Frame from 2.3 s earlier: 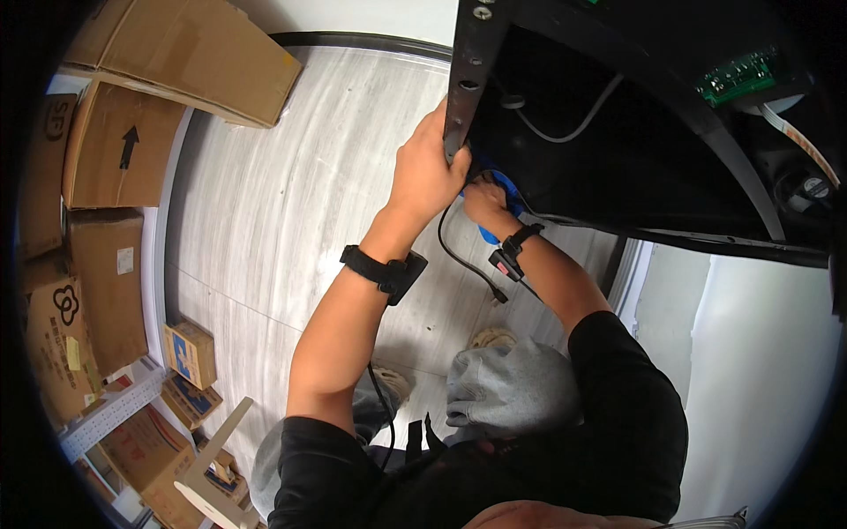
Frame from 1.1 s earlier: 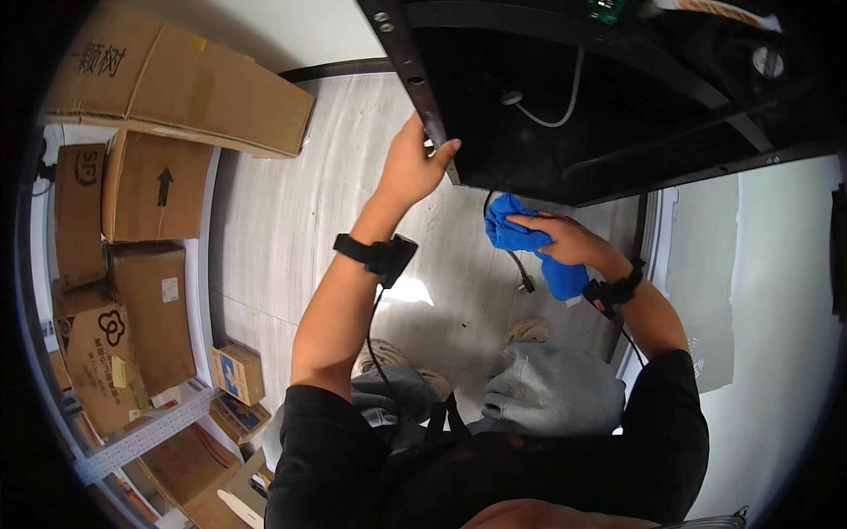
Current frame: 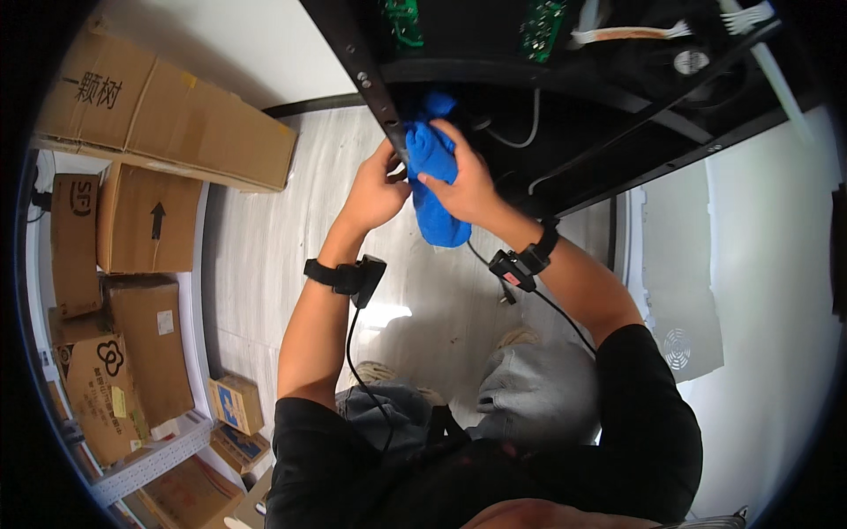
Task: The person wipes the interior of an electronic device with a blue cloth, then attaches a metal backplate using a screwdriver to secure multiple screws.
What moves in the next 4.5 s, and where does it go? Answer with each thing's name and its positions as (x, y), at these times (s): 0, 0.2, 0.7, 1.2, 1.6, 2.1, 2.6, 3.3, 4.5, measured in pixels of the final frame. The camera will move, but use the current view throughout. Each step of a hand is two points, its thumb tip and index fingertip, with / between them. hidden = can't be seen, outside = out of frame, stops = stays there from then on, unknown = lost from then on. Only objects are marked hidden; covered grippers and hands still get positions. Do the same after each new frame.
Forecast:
blue cloth: (434, 185) (447, 177) (680, 240) (641, 144) (695, 144) (686, 108) (648, 127) (654, 106) (688, 114)
black power cord: (540, 180) (540, 180) (540, 180) (540, 180) (525, 97) (552, 100) (572, 88) (562, 84) (561, 77)
left hand: (402, 188)/(413, 132) (403, 187)/(413, 142) (538, 132)/(567, 97) (603, 141)/(610, 80) (577, 102)/(594, 36) (579, 110)/(601, 53) (576, 100)/(594, 58) (573, 93)/(589, 55) (599, 70)/(582, 46)
right hand: (424, 177)/(432, 121) (446, 182)/(446, 128) (654, 294)/(716, 253) (641, 188)/(648, 149) (699, 186)/(729, 144) (693, 158)/(717, 92) (696, 153)/(668, 99) (678, 160)/(642, 119) (703, 178)/(738, 101)

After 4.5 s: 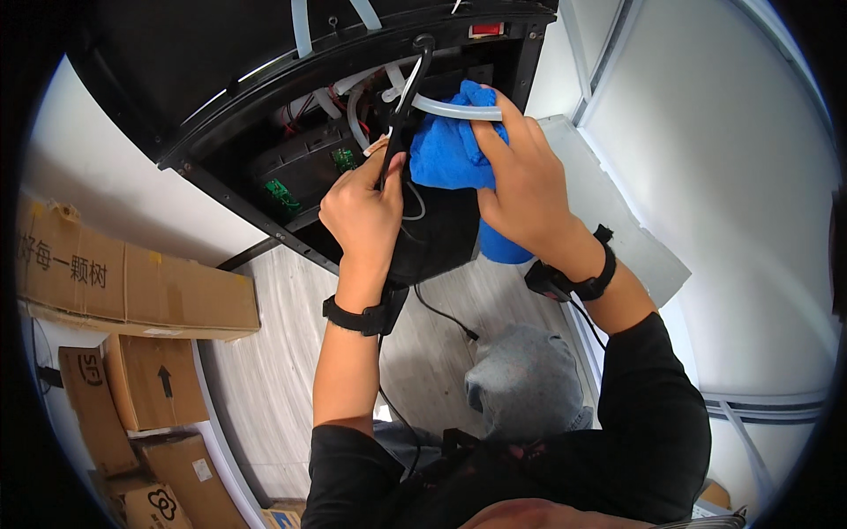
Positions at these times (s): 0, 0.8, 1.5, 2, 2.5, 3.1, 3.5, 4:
blue cloth: (453, 148) (424, 180) (422, 186) (478, 201) (434, 295) outside hidden hidden
black power cord: (388, 169) (389, 182) (385, 187) (405, 182) (409, 234) stops
left hand: (397, 157)/(382, 148) (387, 180)/(388, 148) (387, 182)/(386, 148) (402, 188)/(388, 153) (420, 327)/(375, 222) outside/(589, 409) unknown
right hand: (497, 174)/(477, 111) (449, 190)/(422, 170) (452, 201)/(417, 179) (511, 212)/(478, 179) (450, 316)/(451, 242) unknown

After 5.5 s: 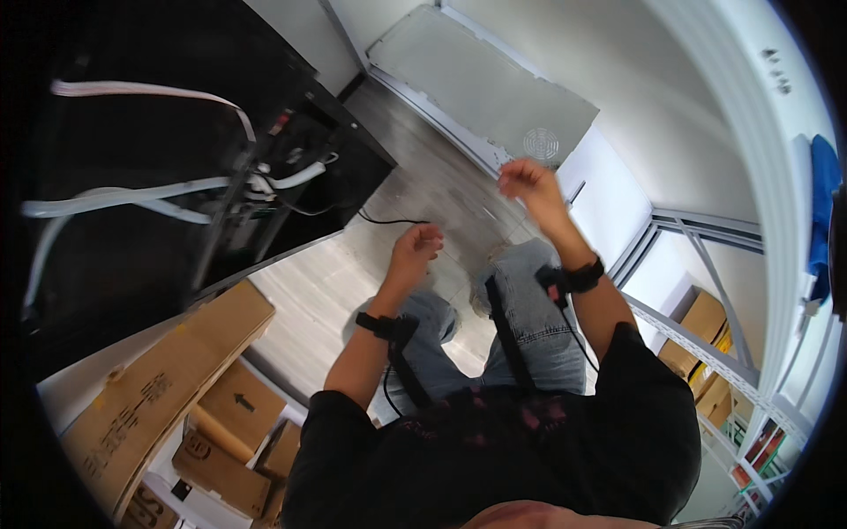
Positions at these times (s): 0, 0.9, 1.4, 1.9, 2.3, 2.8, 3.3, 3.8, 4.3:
gray metal backplate with round vent: (483, 86) (483, 86) (504, 129) (502, 129) (496, 117) (496, 117) (485, 105) (477, 102) (518, 113)
left hand: (435, 240)/(437, 229) (466, 191)/(467, 185) (459, 199)/(461, 194) (458, 202)/(460, 196) (467, 194)/(468, 189) (480, 185)/(482, 181) (472, 181)/(474, 176) (446, 168)/(448, 163) (432, 140)/(436, 133)
right hand: (507, 182)/(500, 171) (515, 167)/(520, 160) (505, 146)/(511, 141) (507, 147)/(511, 142) (526, 174)/(528, 176) (576, 168)/(570, 167) (563, 134)/(561, 141) (589, 86)/(588, 92) (662, 52)/(658, 44)

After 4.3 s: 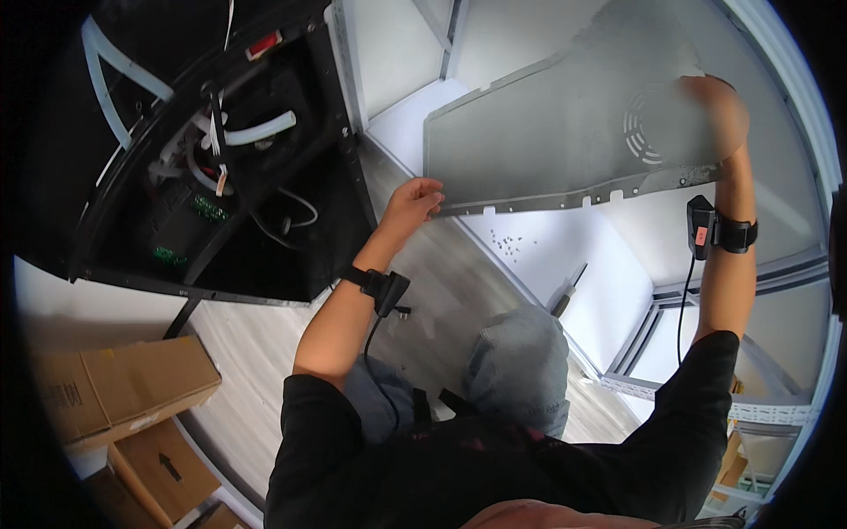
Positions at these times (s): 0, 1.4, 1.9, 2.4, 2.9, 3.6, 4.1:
gray metal backplate with round vent: (569, 132) (508, 181) (499, 158) (460, 194) (448, 190) (408, 244) (393, 245)
black power cord: (271, 235) (271, 235) (271, 235) (271, 235) (283, 238) (244, 378) (233, 421)
left hand: (439, 195)/(442, 189) (448, 91)/(444, 82) (432, 109)/(414, 109) (385, 198)/(362, 180) (294, 238)/(292, 243) (232, 371)/(257, 377) (212, 410)/(236, 407)
right hand: (690, 84)/(682, 80) (709, 97)/(646, 118) (642, 181)/(631, 164) (636, 148)/(614, 130) (640, 131)/(613, 109) (572, 154)/(547, 131) (516, 141)/(501, 127)

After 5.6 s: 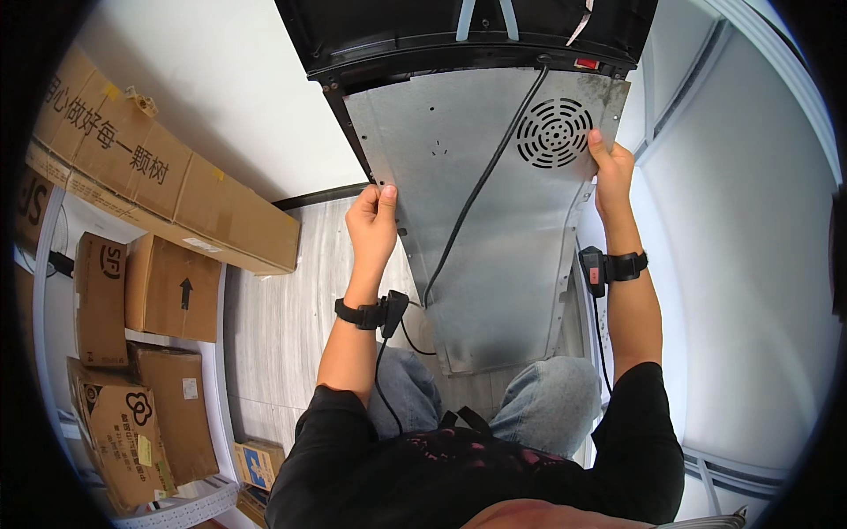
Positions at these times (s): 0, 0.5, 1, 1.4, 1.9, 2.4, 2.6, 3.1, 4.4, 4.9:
gray metal backplate with round vent: (490, 212) (478, 210) (480, 206) (488, 195) (507, 191) (510, 193) (510, 189) (513, 184) stops
left hand: (392, 185)/(385, 213) (379, 180)/(378, 205) (378, 173)/(366, 183) (370, 166)/(336, 161) (467, 103)/(461, 32) (462, 101)/(453, 38) (460, 102)/(452, 37) (461, 103)/(470, 47) (454, 95)/(494, 76) (459, 95)/(490, 74)
right hand: (594, 132)/(580, 137) (587, 128)/(576, 138) (582, 124)/(581, 137) (576, 122)/(596, 161) (570, 122)/(594, 160) (566, 128)/(597, 162) (584, 137)/(603, 154) (598, 89)/(603, 99) (612, 172)/(605, 164) (584, 182)/(573, 182)

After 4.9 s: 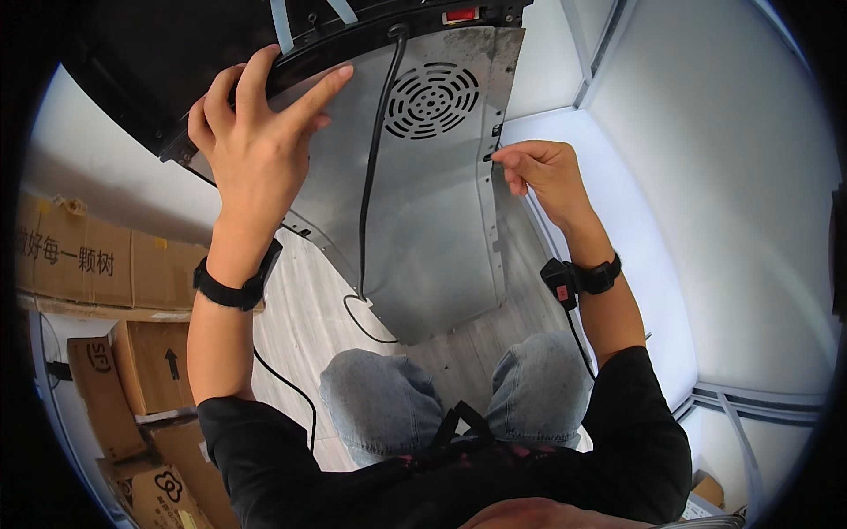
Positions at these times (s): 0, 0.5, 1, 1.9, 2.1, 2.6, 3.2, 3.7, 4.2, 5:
gray metal backplate with round vent: (413, 188) (414, 185) (413, 181) (409, 181) (407, 181) (403, 183) (406, 183) (408, 188) (414, 194) (464, 199)
small silver screw: (492, 157) (514, 88) (505, 71) (504, 67) (510, 62) (505, 70) (509, 62) (507, 67) (503, 65) hidden
left hand: (315, 109)/(339, 70) (311, 110)/(343, 71) (314, 114)/(339, 74) (312, 112)/(340, 71) (311, 112)/(342, 72) (312, 111)/(342, 71) (312, 109)/(343, 71) (313, 110)/(339, 69) (315, 111)/(339, 71) (420, 161)/(434, 132)
right hand: (506, 153)/(495, 155) (518, 92)/(520, 82) (509, 72)/(511, 68) (502, 69)/(511, 80) (506, 64)/(514, 82) (501, 75)/(517, 97) (506, 64)/(518, 86) (502, 69)/(516, 81) (498, 110)/(502, 109) (628, 172)/(623, 163)

